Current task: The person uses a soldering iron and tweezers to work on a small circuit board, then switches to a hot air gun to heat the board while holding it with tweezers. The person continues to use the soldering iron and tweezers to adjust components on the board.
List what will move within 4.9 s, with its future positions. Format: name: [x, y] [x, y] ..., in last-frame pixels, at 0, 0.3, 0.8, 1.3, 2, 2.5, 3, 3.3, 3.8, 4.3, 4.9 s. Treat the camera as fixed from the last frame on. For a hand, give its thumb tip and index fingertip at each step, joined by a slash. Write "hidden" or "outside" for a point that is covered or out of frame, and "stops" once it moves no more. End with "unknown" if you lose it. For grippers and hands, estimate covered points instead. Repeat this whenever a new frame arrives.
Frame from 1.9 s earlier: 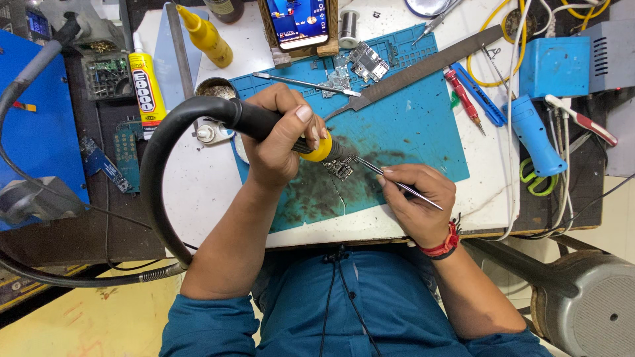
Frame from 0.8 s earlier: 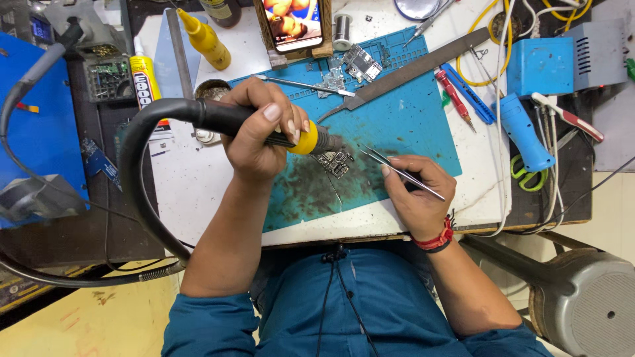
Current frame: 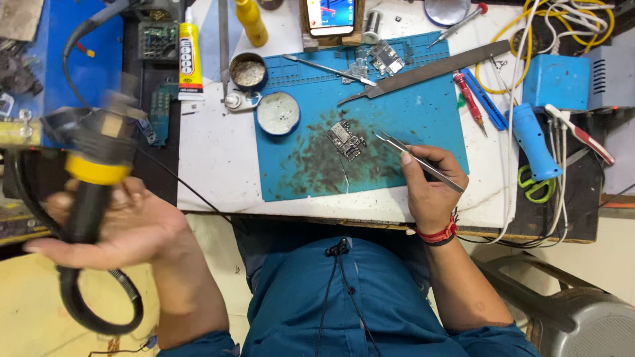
black and yellow hot air gun: [97, 174] [27, 134] [67, 122] [67, 137] [84, 135] stops
metal tweezers: [420, 163] [418, 165] [416, 163] [408, 160] [409, 157] [406, 154] [400, 165] [386, 186] [376, 180] [378, 167] [373, 185]
round blue tin of white flux: [278, 114] [278, 114] [278, 114] [278, 114] [278, 114] [275, 110] [330, 156] [335, 158] stops
left hand: [37, 255]/[71, 194] [22, 216]/[69, 162] [71, 170]/[106, 157] [78, 185]/[115, 166] [205, 196]/[205, 182] [295, 130]/[252, 99] [343, 175]/[311, 139] [351, 176]/[314, 144] stops
right hand: [406, 156]/[414, 149] [404, 160]/[411, 153] [404, 159]/[410, 152] [395, 155]/[402, 148] [396, 153]/[405, 144] [393, 155]/[403, 146] [389, 164]/[401, 157] [374, 180]/[383, 175] [369, 180]/[369, 169] [375, 177]/[382, 169] [368, 185]/[366, 176]

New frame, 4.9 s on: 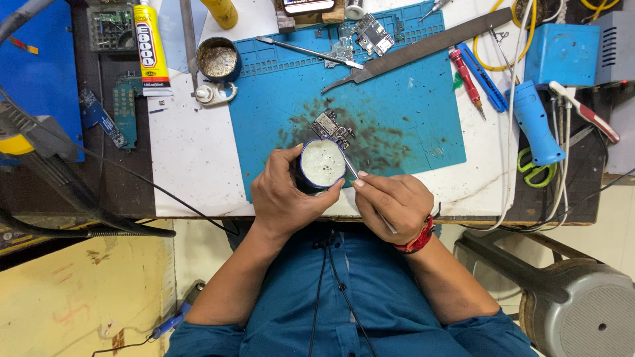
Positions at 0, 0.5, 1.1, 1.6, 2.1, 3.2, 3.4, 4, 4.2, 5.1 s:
metal tweezers: [365, 188] [359, 186] [398, 155] [393, 153] [393, 153] [402, 129] [402, 128] [385, 147] stops
round blue tin of white flux: [321, 164] [322, 165] [236, 137] [232, 133] stops
left hand: [340, 180]/[299, 148] [341, 182]/[300, 150] [261, 152]/[212, 126] [340, 167]/[309, 121] [339, 155]/[314, 108] [321, 154]/[316, 118] [322, 154]/[317, 121] [324, 154]/[321, 122] [325, 153]/[321, 121] [334, 166]/[336, 141]
right hand: [359, 188]/[357, 180] [356, 190]/[351, 183] [386, 160]/[394, 145] [380, 155]/[388, 143] [380, 155]/[388, 142] [431, 160]/[419, 133] [417, 151]/[412, 131] [390, 148]/[391, 142] [385, 150]/[386, 143] [382, 154]/[388, 143]

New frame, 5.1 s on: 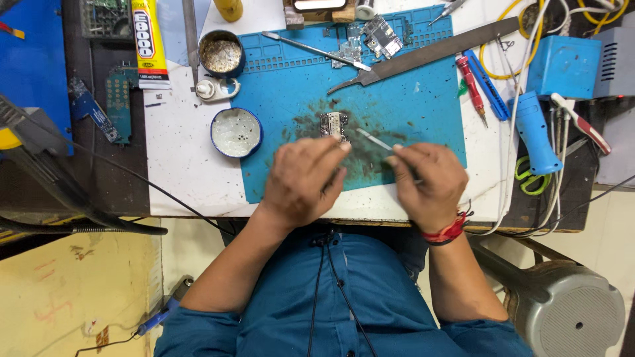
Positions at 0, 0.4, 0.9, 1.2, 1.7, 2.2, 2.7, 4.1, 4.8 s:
metal tweezers: [389, 150] [362, 177] [300, 151] [297, 145] [290, 140] [280, 137] [291, 137] [300, 141] [303, 147]
green soldering iron: hidden hidden outside outside outside outside outside hidden [420, 167]
left hand: [342, 169]/[346, 144] [338, 175]/[351, 160] [314, 150]/[306, 139] [314, 148]/[307, 137] [308, 145]/[298, 132] [302, 144]/[292, 129] [314, 144]/[304, 129] [322, 150]/[314, 134] [324, 148]/[315, 142]
right hand: [390, 158]/[398, 148] [363, 196]/[376, 182] [368, 256]/[383, 229] [348, 248]/[368, 212] [324, 143]/[348, 92] [368, 68]/[392, 10] outside outside [407, 169]/[414, 164]

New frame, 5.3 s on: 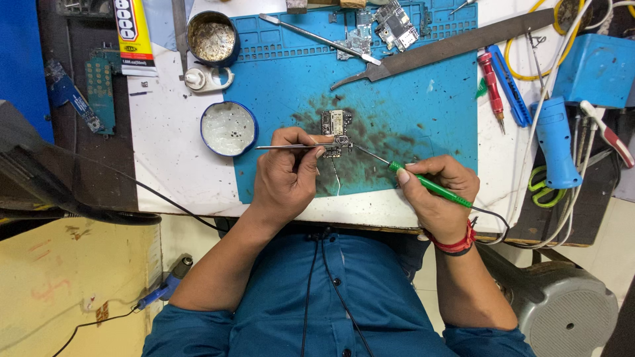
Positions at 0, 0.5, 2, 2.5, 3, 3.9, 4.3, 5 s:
metal tweezers: [296, 147] [295, 147] [295, 147] [295, 148] [296, 147] [297, 147] [296, 145] [286, 138]
green soldering iron: [417, 178] [416, 179] [415, 180] [414, 179] [415, 180] [416, 178] [418, 183] [416, 123]
left hand: [319, 147]/[309, 142] [319, 148]/[309, 142] [319, 149]/[309, 143] [318, 149]/[308, 141] [319, 148]/[309, 142] [318, 147]/[308, 142] [319, 147]/[308, 141] [312, 144]/[302, 129]

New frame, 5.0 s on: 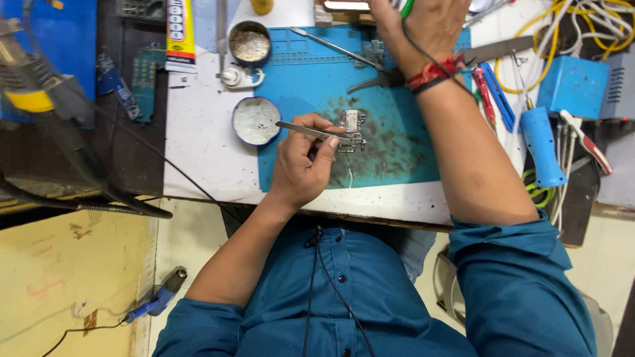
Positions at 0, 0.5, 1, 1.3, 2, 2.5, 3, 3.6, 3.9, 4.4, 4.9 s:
metal tweezers: [312, 132] [299, 128] [323, 128] [329, 123] [330, 121] [326, 120] [323, 121] [322, 122] [323, 122] [317, 126] [345, 105]
green soldering iron: [432, 118] [439, 57] [437, 136] [426, 146] [424, 145] [428, 146] [427, 146] [427, 147] [433, 142] [448, 135] [462, 174]
left hand: [334, 138]/[326, 125] [328, 134]/[323, 120] [336, 138]/[336, 130] [334, 136]/[334, 129] [334, 138]/[334, 132] [335, 137]/[332, 131] [333, 139]/[331, 132] [334, 139]/[331, 132] [334, 138]/[331, 130] [318, 133]/[310, 126] [359, 157]/[339, 121]

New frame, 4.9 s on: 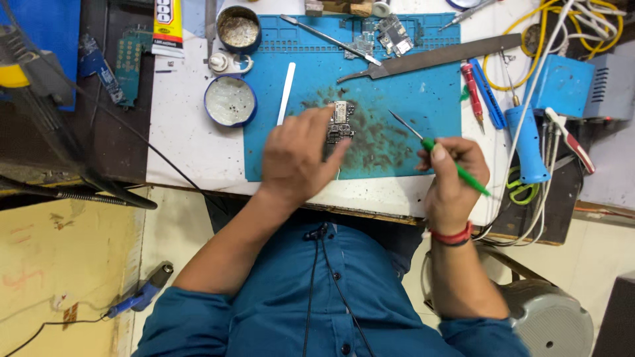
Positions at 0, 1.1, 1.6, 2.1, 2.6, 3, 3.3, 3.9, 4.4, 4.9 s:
green soldering iron: [443, 159] [406, 182] [404, 183] [399, 183] [394, 184] stops
right hand: [440, 148]/[442, 140] [394, 172]/[399, 166] [392, 174]/[399, 167] [387, 176]/[394, 170] [382, 178]/[389, 173] stops

